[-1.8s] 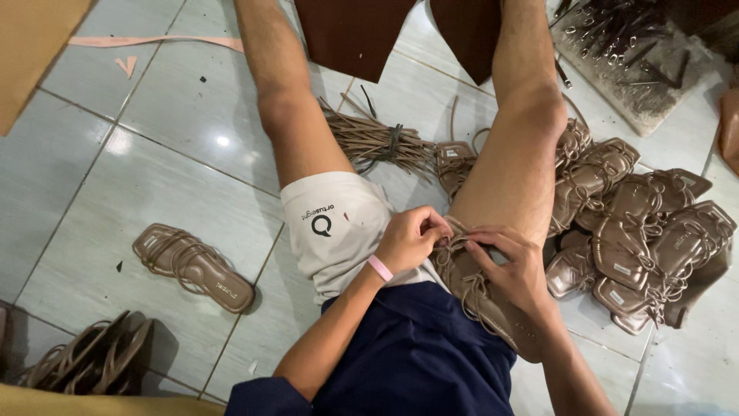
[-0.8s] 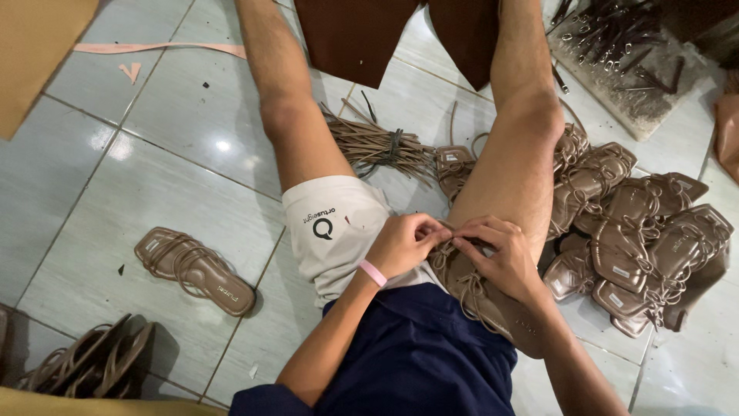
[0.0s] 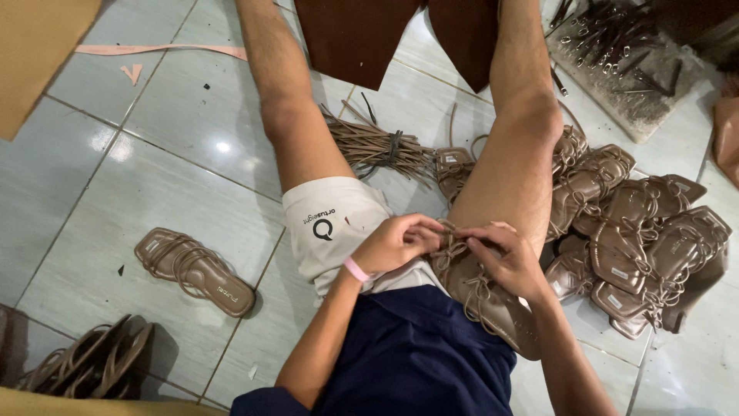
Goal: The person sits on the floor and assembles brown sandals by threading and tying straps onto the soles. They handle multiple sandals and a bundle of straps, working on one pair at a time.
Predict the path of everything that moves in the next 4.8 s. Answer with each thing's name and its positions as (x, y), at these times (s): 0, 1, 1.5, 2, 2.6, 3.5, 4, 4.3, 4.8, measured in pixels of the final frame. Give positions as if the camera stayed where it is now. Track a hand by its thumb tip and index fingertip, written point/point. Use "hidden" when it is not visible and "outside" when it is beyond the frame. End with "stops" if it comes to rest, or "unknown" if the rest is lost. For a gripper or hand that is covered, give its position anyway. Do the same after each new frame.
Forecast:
brown strappy sandal: (487, 295) (488, 291) (509, 318) (655, 287) (628, 238) stops
brown strappy sandal: (195, 272) (195, 272) (195, 272) (195, 272) (243, 253) (437, 238) (438, 253) (479, 289) (478, 290)
left hand: (439, 246)/(444, 230) (426, 249)/(418, 215) (460, 249)/(469, 225) (442, 278)/(450, 255) (255, 243)/(220, 235) (429, 237)/(424, 207) (426, 257)/(424, 235) (463, 284)/(467, 263) (467, 279)/(474, 264)
right hand: (471, 244)/(462, 232) (529, 218)/(506, 208) (530, 325)/(532, 287) (645, 312)/(644, 294) (631, 251)/(637, 240) (477, 158)/(477, 147) (387, 161)/(386, 144) (397, 164)/(393, 142) (416, 159)/(413, 142)

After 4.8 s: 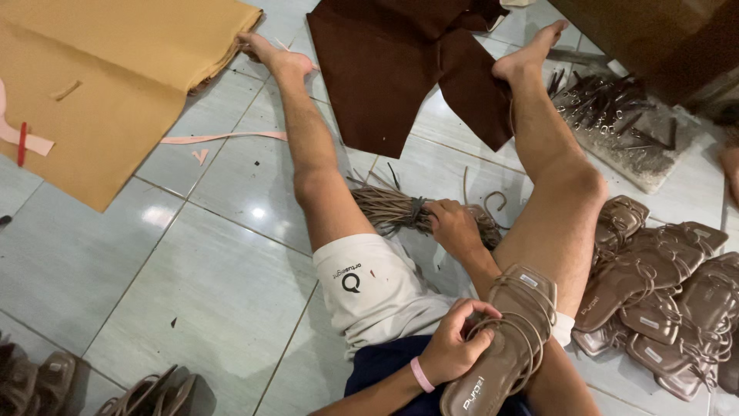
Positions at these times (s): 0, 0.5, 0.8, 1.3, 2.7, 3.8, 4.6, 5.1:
brown strappy sandal: (503, 347) (497, 338) (500, 344) (511, 336) (522, 335) (510, 331) (526, 329) (528, 328)
thin brown strap: hidden hidden (441, 213) (623, 176) (651, 239) (673, 261) (573, 284) (615, 265)
left hand: (490, 334)/(495, 318) (483, 331)/(490, 314) (488, 335)/(492, 317) (508, 323)/(503, 283) (503, 322)/(525, 315) (497, 321)/(520, 315) (518, 326)/(545, 313) (529, 334)/(543, 324)
right hand: (435, 221)/(431, 206) (431, 215)/(431, 209) (453, 211)/(455, 209) (660, 215)/(653, 207) (671, 230)/(667, 235) (658, 266)/(666, 269) (568, 303)/(526, 300) (541, 283)/(537, 277)

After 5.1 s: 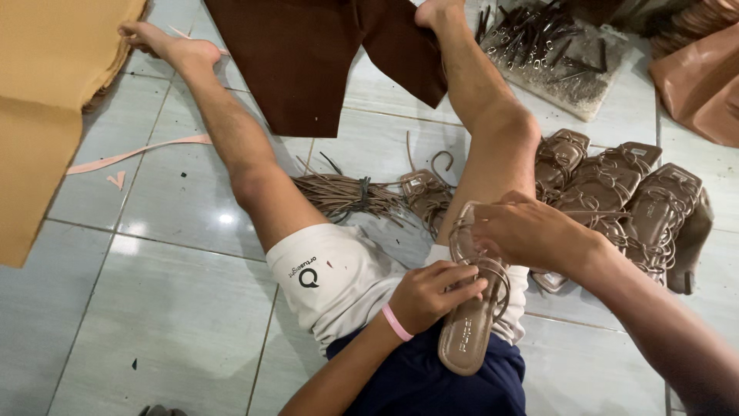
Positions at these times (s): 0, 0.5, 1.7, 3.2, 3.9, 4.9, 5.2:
brown strappy sandal: (475, 289) (471, 272) (449, 287) (455, 294) (454, 291) (456, 295) (457, 298)
thin brown strap: (543, 215) (548, 213) (477, 302) (501, 309) (465, 316) (464, 302) (466, 306)
left hand: (474, 296)/(485, 285) (481, 280)/(492, 271) (463, 295)/(458, 290) (451, 279)/(452, 271) (453, 280)/(455, 274) (455, 281)/(457, 274) (459, 285)/(461, 280)
right hand: (479, 245)/(477, 239) (507, 241)/(481, 228) (483, 311)/(476, 304) (521, 321)/(522, 309) (457, 323)/(465, 322) (476, 307)/(465, 267) (479, 295)/(464, 277)

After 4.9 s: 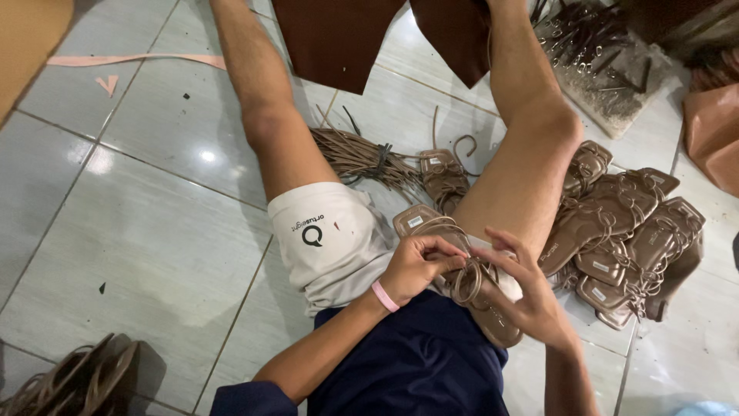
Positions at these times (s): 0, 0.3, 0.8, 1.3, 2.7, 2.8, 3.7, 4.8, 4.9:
thin brown strap: (466, 283) (468, 287) (471, 287) (482, 278) (521, 302) stops
right hand: (478, 290)/(477, 249) (483, 278)/(473, 259) (478, 273)/(472, 257) (460, 299)/(474, 280) (576, 324)/(571, 335) (562, 340)/(555, 340) (488, 282)/(472, 296) (495, 285)/(485, 276) (498, 286)/(487, 278)

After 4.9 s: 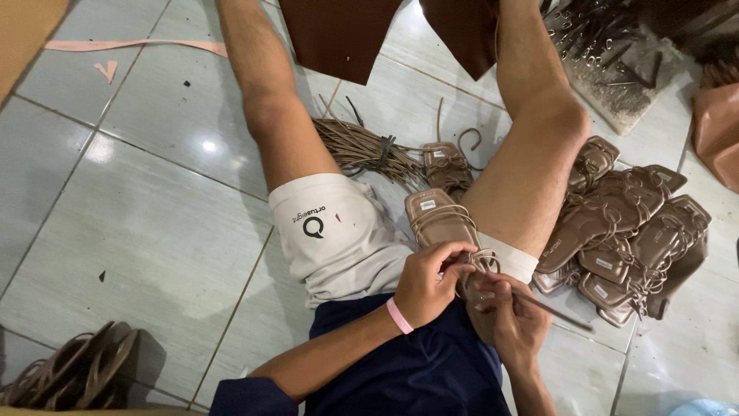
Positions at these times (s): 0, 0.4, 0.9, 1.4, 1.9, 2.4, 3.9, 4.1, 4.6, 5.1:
thin brown strap: (520, 295) (531, 285) (536, 285) (531, 275) (533, 290) (525, 295) (508, 282) (508, 283) (512, 297) (506, 304)
left hand: (467, 264)/(472, 248) (472, 271)/(467, 227) (485, 282)/(485, 264) (469, 284)/(482, 274) (473, 279)/(482, 267) (480, 282)/(475, 274) (456, 273)/(472, 265) (461, 269)/(473, 264) (470, 277)/(468, 266) (471, 276)/(469, 268)
right hand: (502, 282)/(491, 273) (516, 278)/(507, 268) (521, 277)/(511, 267) (519, 272)/(509, 265) (501, 279)/(498, 269) (498, 283)/(496, 277) (480, 281)/(480, 271) (477, 282)/(477, 272) (485, 281)/(480, 271) (485, 290)/(478, 279)

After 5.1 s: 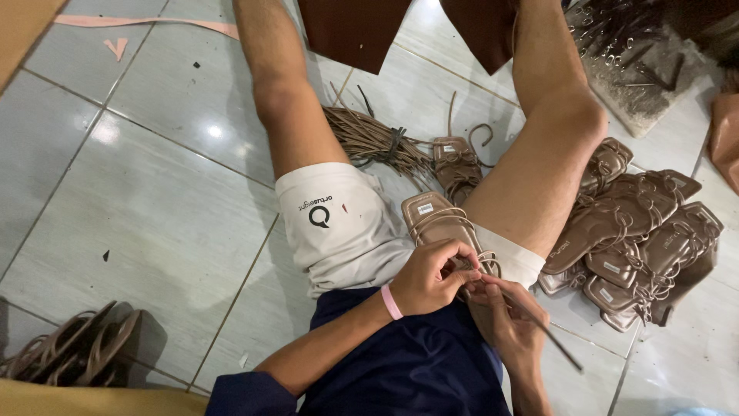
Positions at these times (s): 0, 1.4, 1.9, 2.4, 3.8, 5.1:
brown strappy sandal: (458, 267) (494, 268) (499, 279) (499, 277) (491, 275) (475, 275)
thin brown strap: (512, 302) (533, 288) (527, 294) (530, 296) (502, 280) (480, 282)
left hand: (478, 273)/(476, 264) (515, 275)/(524, 273) (508, 299)/(516, 276) (513, 297)/(531, 282) (460, 264)/(459, 260) (476, 273)/(494, 264)
right hand: (490, 287)/(483, 276) (554, 298)/(554, 289) (542, 302)/(544, 287) (552, 304)/(544, 289) (529, 284)/(519, 267) (503, 265)/(502, 244)

